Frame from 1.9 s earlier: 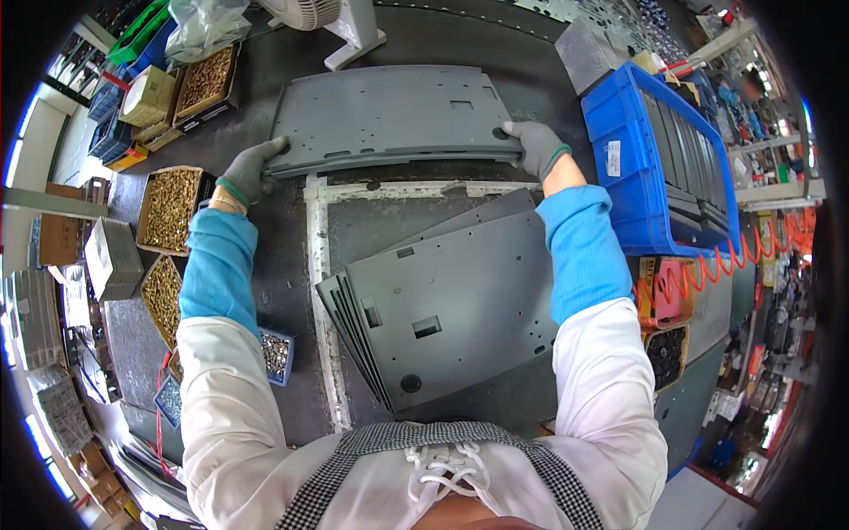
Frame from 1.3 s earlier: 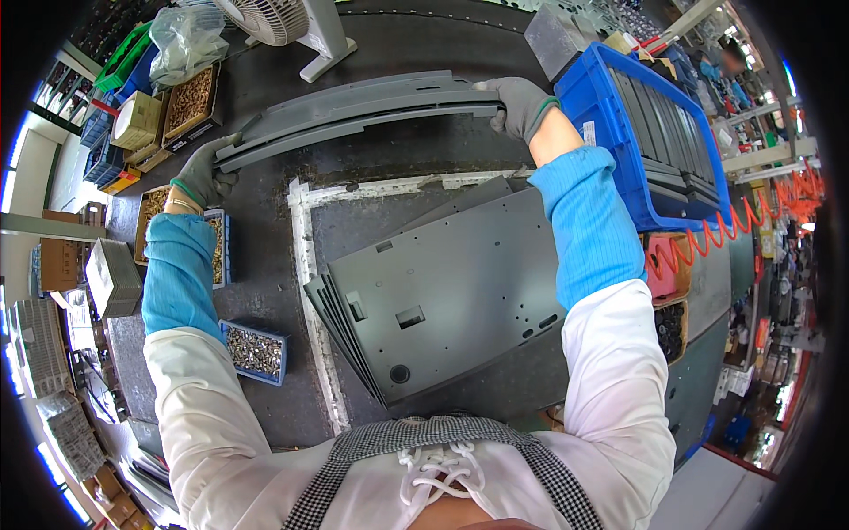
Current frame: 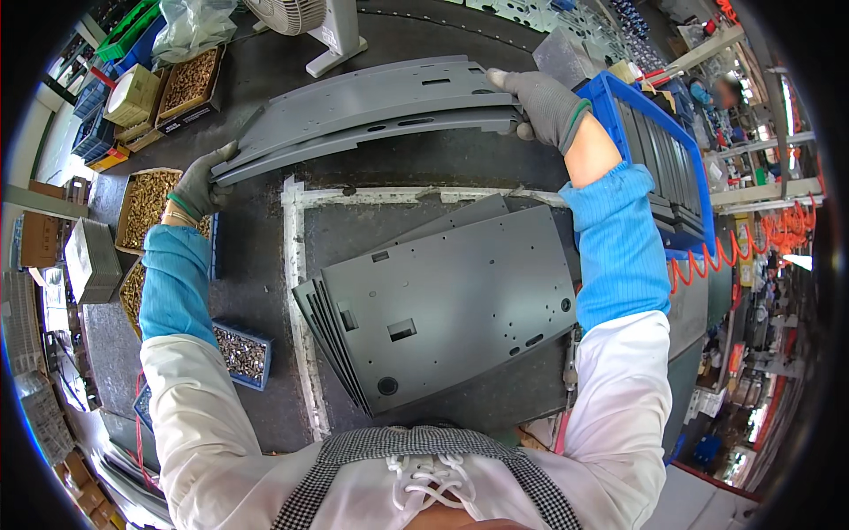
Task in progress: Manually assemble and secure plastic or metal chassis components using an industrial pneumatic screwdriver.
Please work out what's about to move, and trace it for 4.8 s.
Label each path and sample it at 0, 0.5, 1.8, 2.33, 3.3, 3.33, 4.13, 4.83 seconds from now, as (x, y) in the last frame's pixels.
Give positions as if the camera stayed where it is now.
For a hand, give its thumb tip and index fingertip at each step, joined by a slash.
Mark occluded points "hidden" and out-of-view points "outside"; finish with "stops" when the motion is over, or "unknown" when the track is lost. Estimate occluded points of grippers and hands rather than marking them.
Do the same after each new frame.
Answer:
stack of gray metal panels: (365, 111) (371, 105) (377, 129) (382, 128) (382, 158) stops
pneumatic screwdriver: (572, 364) (572, 364) hidden hidden hidden hidden (573, 319) (569, 430)
left hand: (231, 143)/(226, 165) (234, 135)/(229, 155) (282, 155)/(272, 163) (280, 152)/(272, 158) (222, 180)/(229, 169) (222, 191)/(229, 175) (356, 376)/(371, 370) (417, 393)/(435, 401)
right hand: (485, 73)/(486, 98) (496, 83)/(496, 102) (473, 156)/(477, 152) (474, 157)/(479, 151) (507, 176)/(512, 149) (510, 198)/(512, 168) (561, 350)/(585, 331) (553, 466)/(589, 428)

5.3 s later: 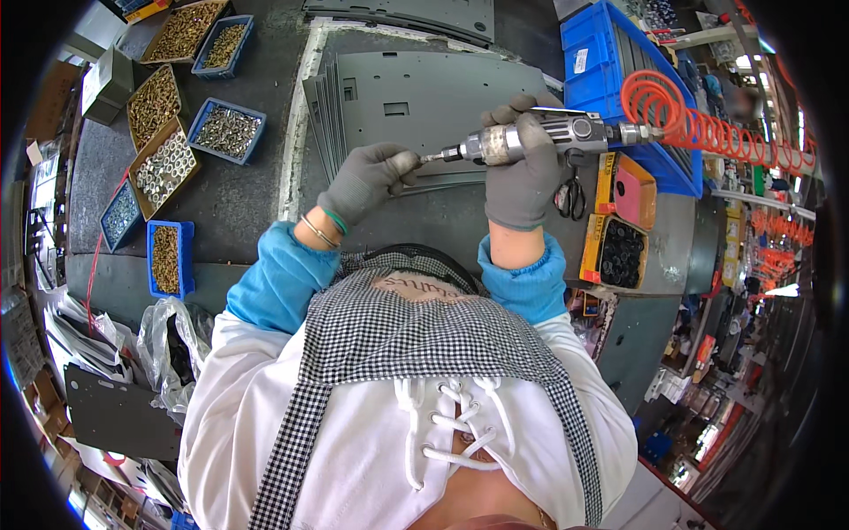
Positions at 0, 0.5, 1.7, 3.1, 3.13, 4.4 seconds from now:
pneumatic screwdriver: (533, 138) (512, 135) (513, 116) (607, 131) (605, 129) (578, 138)
gray metal chassis panel: (440, 111) (440, 111) (445, 107) outside stops
left hand: (413, 154)/(420, 162) (413, 168)/(417, 165) (351, 110)/(337, 106) outside outside outside
right hand: (531, 122)/(545, 96) (485, 121)/(506, 98) (461, 109)/(486, 74) (601, 120)/(624, 111) (600, 118)/(623, 109) (571, 129)/(592, 114)

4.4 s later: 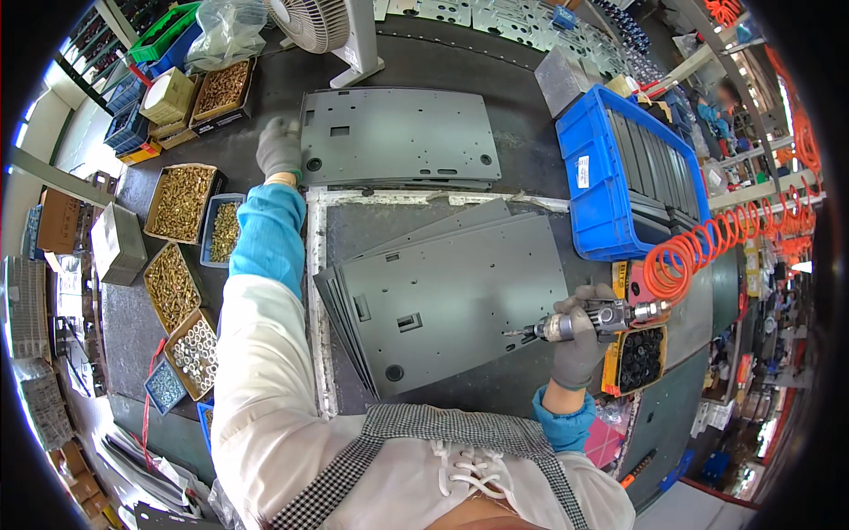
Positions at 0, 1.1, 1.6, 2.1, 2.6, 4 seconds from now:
pneumatic screwdriver: (586, 322) (584, 327) (550, 319) (546, 355) (531, 358) (465, 384)
left hand: (296, 126)/(284, 123) (280, 158)/(278, 161) (413, 317)/(427, 304) (408, 331)/(422, 333) (414, 338)/(424, 351) (371, 335)/(354, 335)
right hand: (579, 317)/(600, 286) (575, 321)/(594, 282) (560, 309)/(585, 272) (554, 347)/(581, 307) (534, 350)/(558, 312) (428, 388)/(441, 365)

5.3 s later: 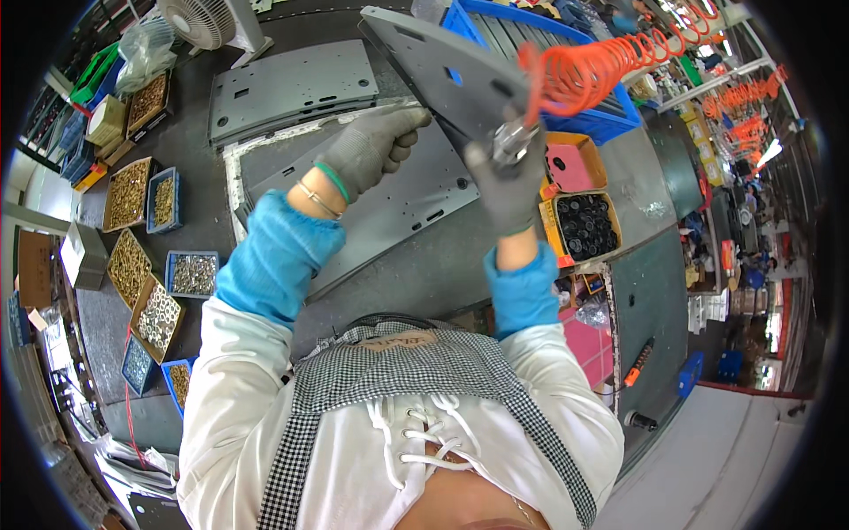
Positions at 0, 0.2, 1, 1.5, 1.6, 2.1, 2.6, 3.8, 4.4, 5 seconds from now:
pneumatic screwdriver: (511, 143) (556, 96) (550, 92) (442, 114) (457, 117) (469, 150) (475, 168) (400, 179) (363, 228) (353, 236)
gray metal chassis panel: (448, 73) (497, 62) (460, 28) (318, 62) (306, 69) (301, 82) (296, 94) stops
left hand: (421, 117)/(426, 132) (458, 163)/(462, 176) (449, 78)/(467, 93) (305, 88)/(301, 98) (299, 93)/(295, 101) (286, 102)/(287, 111) (273, 121)/(276, 127) (325, 233)/(338, 238) (325, 256)/(329, 247) (292, 249)/(276, 250)
right hand: (478, 150)/(515, 112) (527, 93)/(548, 79) (561, 63)/(568, 61) (449, 88)/(453, 82) (461, 95)/(466, 85) (475, 131)/(481, 117) (478, 146)/(483, 129) (407, 153)/(415, 128) (339, 234)/(351, 197) (320, 253)/(326, 215)

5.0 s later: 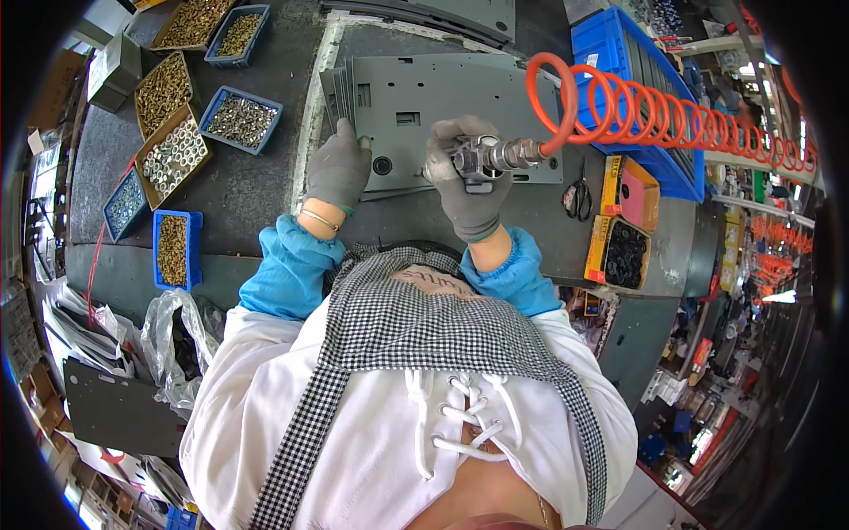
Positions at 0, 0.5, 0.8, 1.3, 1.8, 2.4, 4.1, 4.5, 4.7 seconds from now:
pneumatic screwdriver: (478, 158) (519, 131) (586, 125) (659, 93) (610, 114) (599, 129) (548, 142) (506, 139) (486, 142)
gray metal chassis panel: (448, 106) (454, 101) (492, 74) outside outside outside stops
left hand: (365, 140)/(345, 134) (386, 121)/(398, 118) (427, 84)/(438, 81) outside outside outside (424, 138)/(433, 158) (413, 170)/(417, 165) (396, 168)/(404, 160)
right hand: (431, 157)/(459, 123) (480, 129)/(504, 84) (540, 108)/(584, 75) (672, 93)/(699, 86) (630, 108)/(651, 103) (612, 118)/(631, 112) (575, 125)/(595, 110) (508, 119)/(533, 103) (466, 133)/(500, 106)

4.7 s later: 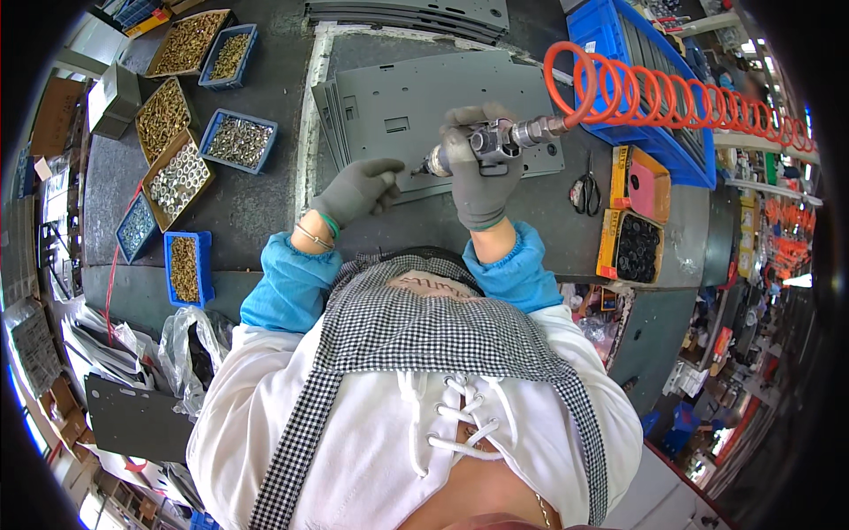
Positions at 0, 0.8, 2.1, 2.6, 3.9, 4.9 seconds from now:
pneumatic screwdriver: (475, 146) (458, 146) (572, 145) (604, 214) (493, 233) (633, 194)
gray metal chassis panel: (435, 113) (435, 113) (487, 118) (482, 101) (415, 3) outside
left hand: (393, 177)/(402, 167) (357, 147)/(337, 142) (424, 153)/(430, 152) (383, 152)/(399, 144) outside/(326, 63) outside
right hand: (453, 139)/(487, 107) (414, 148)/(437, 117) (549, 139)/(571, 120) (615, 202)/(621, 178) (474, 220)/(493, 162) (651, 195)/(665, 175)

